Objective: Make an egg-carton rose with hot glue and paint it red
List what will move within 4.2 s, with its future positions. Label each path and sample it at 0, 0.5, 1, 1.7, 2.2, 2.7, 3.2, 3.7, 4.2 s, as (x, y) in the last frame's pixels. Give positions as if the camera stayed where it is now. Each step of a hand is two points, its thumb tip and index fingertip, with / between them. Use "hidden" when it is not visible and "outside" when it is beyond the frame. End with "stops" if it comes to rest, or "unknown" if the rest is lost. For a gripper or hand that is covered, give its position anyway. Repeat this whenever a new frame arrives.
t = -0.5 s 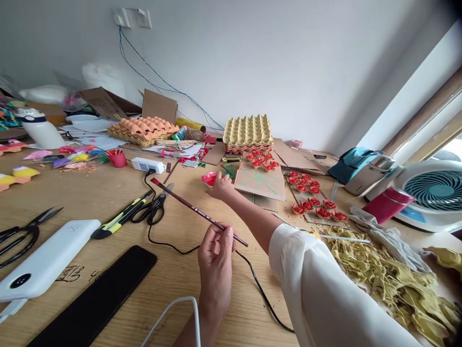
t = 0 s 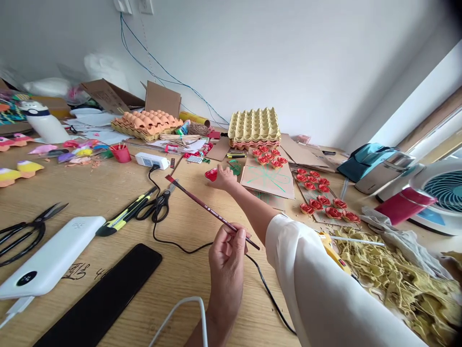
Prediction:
long thin paintbrush: (213, 213) (219, 211) (256, 213) (276, 225) (350, 264) (443, 270) (380, 278) (369, 276) (354, 266)
small dish of red paint: (212, 174) (213, 183) (301, 226) (338, 277) (333, 274) stops
yellow egg-carton rose: (304, 278) (304, 278) (304, 278) (304, 278) (304, 278) (304, 278) (297, 277) stops
yellow hot glue gun: (332, 253) (332, 253) (332, 253) (332, 253) (332, 253) (332, 253) (332, 253) (325, 238) (321, 232)
left hand: (243, 225)/(244, 235) (249, 229)/(247, 237) (277, 245)/(271, 248) (291, 260)/(284, 261) (347, 308)/(340, 311) (303, 292)/(304, 256) (296, 285)/(301, 262) stops
right hand: (206, 185)/(217, 169) (208, 194)/(215, 171) (294, 244)/(291, 200) (332, 294)/(331, 248) (352, 262)/(339, 253) (404, 250)/(377, 243) (358, 262)/(352, 257) (352, 270)/(345, 259) (343, 260)/(334, 251)

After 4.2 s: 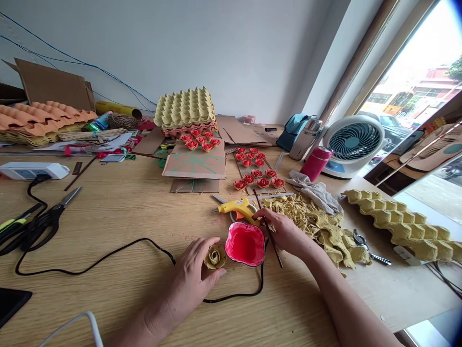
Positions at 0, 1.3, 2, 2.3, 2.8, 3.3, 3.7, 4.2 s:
long thin paintbrush: (269, 229) (313, 219) (291, 198) (296, 205) (277, 213) (286, 201) (274, 211) (267, 219)
yellow egg-carton rose: (214, 257) (211, 252) (210, 243) (210, 244) (210, 251) (209, 252) (211, 258) (214, 262)
left hand: (216, 265)/(221, 243) (215, 261)/(216, 235) (215, 252)/(214, 229) (212, 254)/(212, 236) (211, 260)/(213, 242) (210, 264)/(211, 245) (212, 272)/(214, 251) (214, 275)/(216, 252)
right hand: (261, 227)/(254, 221) (284, 208)/(274, 207) (274, 213)/(268, 218) (271, 211)/(265, 211) (260, 213)/(253, 211) (267, 212)/(260, 215) (255, 230)/(254, 236) (251, 239)/(252, 248)

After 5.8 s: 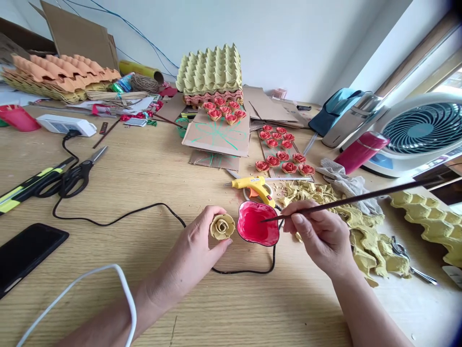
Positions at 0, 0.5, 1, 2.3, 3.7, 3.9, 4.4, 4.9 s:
long thin paintbrush: (338, 203) (333, 243) (320, 274) (316, 283) (339, 274) (334, 281) (337, 275) (314, 279)
left hand: (223, 237)/(226, 218) (221, 235)/(229, 211) (228, 236)/(233, 216) (227, 237)/(235, 219) (227, 237)/(231, 218) (228, 238)/(233, 216) (226, 236)/(229, 215) (227, 235)/(234, 214)
right hand: (294, 217)/(285, 219) (295, 242)/(281, 236) (275, 260)/(256, 255) (272, 260)/(255, 259) (283, 257)/(270, 257) (279, 259)/(264, 258) (281, 255)/(268, 255) (278, 262)/(262, 261)

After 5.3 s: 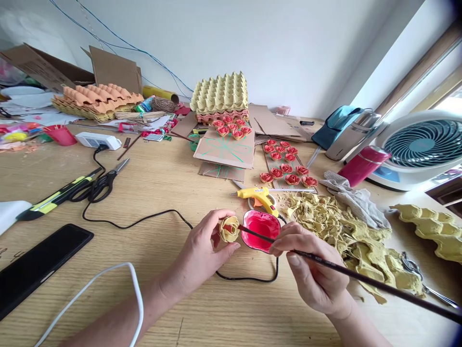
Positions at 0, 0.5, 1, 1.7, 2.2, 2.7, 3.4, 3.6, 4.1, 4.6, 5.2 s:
long thin paintbrush: (336, 267) (301, 219) (285, 218) (308, 219) (338, 222) (307, 222) (319, 220) (348, 238) (339, 262) (336, 282) (327, 285)
yellow egg-carton rose: (230, 228) (229, 229) (230, 231) (229, 231) (226, 226) (226, 218) (228, 218) (230, 220) (233, 225) (232, 230) (230, 228)
left hand: (233, 242)/(233, 218) (234, 243)/(232, 218) (231, 241)/(236, 219) (231, 240)/(236, 220) (232, 238)/(230, 216) (229, 230)/(226, 209) (229, 232)/(231, 209) (229, 233)/(233, 210) (238, 237)/(234, 216) (235, 240)/(239, 223) (232, 237)/(235, 221)
right hand: (288, 257)/(276, 252) (291, 219)/(280, 220) (283, 216)/(273, 221) (291, 220)/(283, 221) (300, 218)/(292, 217) (279, 230)/(276, 238) (284, 230)/(280, 239) (296, 230)/(287, 233) (283, 253)/(273, 248) (273, 258)/(261, 253) (279, 262)/(265, 257)

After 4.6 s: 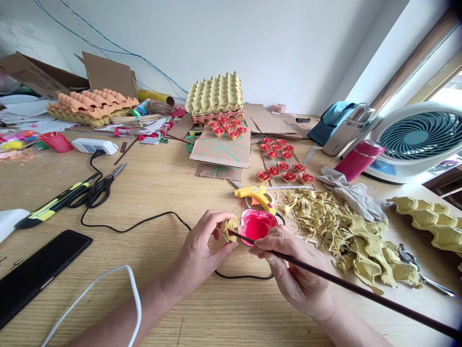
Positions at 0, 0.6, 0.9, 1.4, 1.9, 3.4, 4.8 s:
long thin paintbrush: (328, 276) (320, 279) (306, 282) (344, 249) (305, 225) (335, 287) (356, 249)
yellow egg-carton rose: (229, 229) (227, 227) (228, 228) (228, 223) (228, 224) (238, 234) (235, 231)
left hand: (232, 239)/(235, 222) (229, 236)/(231, 220) (231, 237)/(232, 221) (231, 228)/(230, 213) (232, 233)/(231, 212) (240, 247)/(244, 223) (237, 242)/(238, 222)
right hand: (267, 255)/(255, 250) (274, 258)/(259, 254) (267, 259)/(253, 256) (281, 239)/(274, 238) (273, 231)/(270, 237) (273, 260)/(262, 255) (283, 239)/(280, 242)

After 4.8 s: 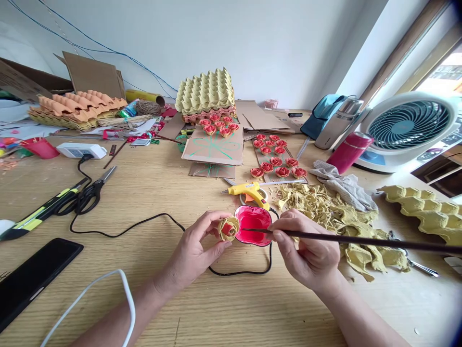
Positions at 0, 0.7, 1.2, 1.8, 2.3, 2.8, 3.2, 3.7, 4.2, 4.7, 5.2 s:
long thin paintbrush: (343, 239) (280, 211) (337, 215) (324, 280) (331, 279) (333, 275) (318, 283) (323, 283) (347, 238) (309, 210) (282, 206)
yellow egg-carton rose: (228, 228) (228, 224) (228, 225) (231, 231) (230, 229) (230, 230) (230, 230) (229, 230) (225, 224) (220, 223) (222, 222)
left hand: (230, 240)/(231, 220) (225, 234)/(227, 212) (226, 236)/(231, 216) (230, 242)/(237, 220) (229, 240)/(236, 218) (229, 241)/(237, 220) (230, 240)/(236, 219) (229, 240)/(235, 219) (225, 236)/(224, 215) stops
right hand: (274, 234)/(271, 237) (262, 225)/(264, 235) (280, 223)/(277, 230) (267, 253)/(255, 246) (271, 254)/(258, 249) (270, 248)/(259, 247) (265, 257)/(254, 251) (269, 255)/(256, 251) (286, 231)/(277, 227) (273, 223)/(268, 229) (264, 224)/(265, 233)

